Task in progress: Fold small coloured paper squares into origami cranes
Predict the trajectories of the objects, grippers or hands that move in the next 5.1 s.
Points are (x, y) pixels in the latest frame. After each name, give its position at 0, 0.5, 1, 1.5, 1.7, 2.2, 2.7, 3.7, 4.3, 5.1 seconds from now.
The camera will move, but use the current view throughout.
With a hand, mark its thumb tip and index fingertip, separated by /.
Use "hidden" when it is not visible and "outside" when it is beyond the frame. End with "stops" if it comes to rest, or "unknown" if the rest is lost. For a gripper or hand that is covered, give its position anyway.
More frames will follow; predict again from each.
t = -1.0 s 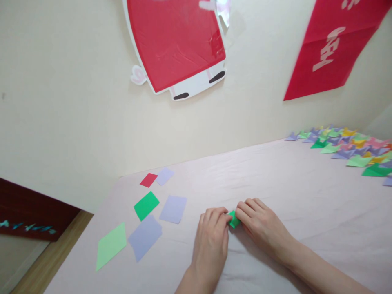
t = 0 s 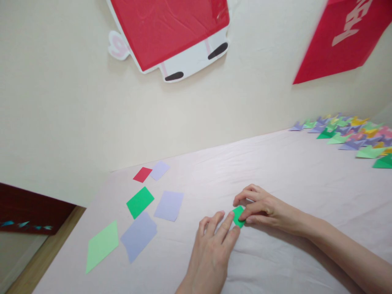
green folded origami paper: (239, 216) (236, 217) (236, 215) (236, 215) (236, 216) (235, 216) (238, 214) (238, 215) (231, 217) (233, 221)
left hand: (226, 238)/(239, 230) (233, 239)/(241, 231) (235, 240)/(242, 226) (237, 240)/(243, 226) (233, 240)/(243, 224) (234, 242)/(242, 224) (234, 241)/(242, 225) (236, 248)/(242, 230) (231, 222)/(233, 217) (232, 233)/(232, 220)
right hand: (242, 220)/(242, 226) (240, 212)/(243, 216) (239, 211)/(242, 215) (239, 212)/(243, 215) (238, 212)/(242, 215) (239, 211)/(241, 215) (244, 215)/(238, 211) (251, 206)/(239, 202) (247, 222)/(243, 223) (241, 220)/(238, 221)

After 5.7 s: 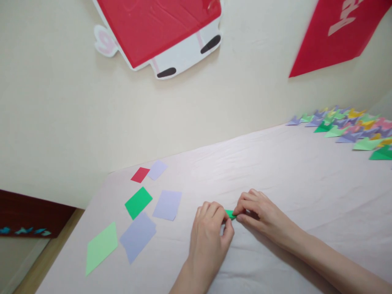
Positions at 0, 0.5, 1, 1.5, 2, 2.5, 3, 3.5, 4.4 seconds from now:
left hand: (224, 218)/(228, 224) (224, 217)/(227, 221) (224, 216)/(227, 219) (224, 216)/(228, 216) (221, 216)/(226, 216) (223, 218)/(228, 215) (226, 217)/(229, 217) (219, 224)/(227, 210) (224, 211)/(226, 215)
right hand: (237, 214)/(236, 219) (236, 212)/(239, 217) (237, 211)/(238, 215) (235, 210)/(237, 214) (240, 209)/(235, 214) (238, 212)/(234, 214) (237, 210)/(234, 213) (240, 210)/(233, 212) (232, 210)/(235, 218)

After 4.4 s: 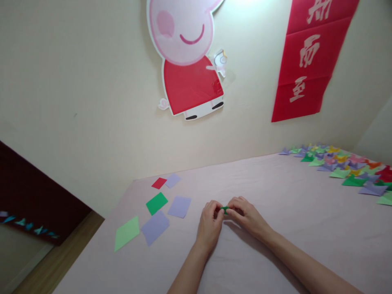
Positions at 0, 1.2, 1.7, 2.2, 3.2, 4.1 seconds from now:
right hand: (228, 209)/(230, 216) (233, 205)/(232, 204) (234, 206)/(233, 208) (233, 211)/(232, 213) (238, 204)/(231, 211) (230, 211)/(229, 209)

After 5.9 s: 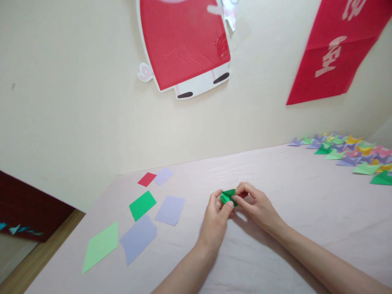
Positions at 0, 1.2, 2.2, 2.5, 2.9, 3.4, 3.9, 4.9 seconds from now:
green folded origami paper: (228, 198) (228, 206) (230, 211) (228, 208) (228, 206) (230, 205) (230, 202) (233, 203)
left hand: (230, 201)/(226, 192) (231, 198)/(231, 206) (227, 198)/(232, 213) (237, 205)/(234, 213) (230, 201)/(231, 212) (230, 198)/(234, 206) (239, 222)/(237, 203) (232, 227)/(221, 210)
right hand: (233, 196)/(237, 201) (234, 197)/(235, 200) (231, 200)/(234, 206) (231, 198)/(235, 205) (235, 192)/(244, 208) (235, 190)/(241, 203) (236, 194)/(239, 200) (244, 195)/(232, 197)

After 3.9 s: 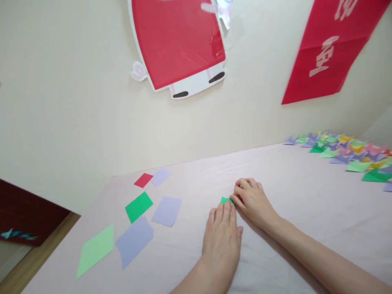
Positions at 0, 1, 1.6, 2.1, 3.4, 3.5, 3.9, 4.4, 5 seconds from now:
green folded origami paper: (227, 202) (230, 203) (236, 212) (235, 223) (241, 224) (240, 223) (240, 223) stops
left hand: (236, 222)/(234, 203) (229, 227)/(218, 210) (232, 212)/(232, 214) (228, 219)/(241, 221) (230, 219)/(236, 221) (232, 218)/(237, 220) (235, 216)/(237, 220) (232, 211)/(238, 216) (235, 208)/(237, 213)
right hand: (232, 194)/(235, 200) (241, 195)/(228, 197) (235, 193)/(229, 191) (241, 210)/(236, 209) (243, 212)/(241, 220) (243, 214)/(241, 219) (239, 212)/(242, 217) (239, 214)/(239, 214) (234, 212)/(240, 214)

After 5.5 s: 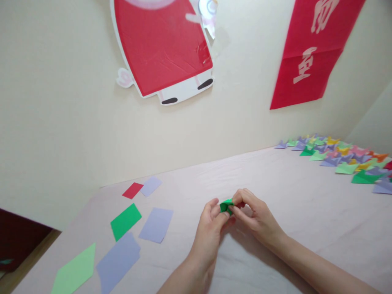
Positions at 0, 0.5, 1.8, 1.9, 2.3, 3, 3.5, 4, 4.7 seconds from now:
green folded origami paper: (227, 207) (229, 218) (229, 214) (229, 214) (227, 214) (230, 214) (228, 216) (229, 217) (224, 215)
left hand: (232, 212)/(223, 200) (236, 232)/(244, 225) (227, 210)/(230, 228) (227, 210)/(230, 228) (222, 211)/(224, 217) (248, 248)/(233, 215) (237, 259)/(223, 227) (231, 225)/(228, 215) (226, 219)/(225, 211)
right hand: (232, 206)/(235, 212) (231, 212)/(226, 219) (229, 206)/(234, 218) (229, 205)/(234, 218) (229, 203)/(233, 212) (236, 203)/(227, 192) (237, 201)/(226, 193) (237, 205)/(231, 209) (232, 212)/(233, 218)

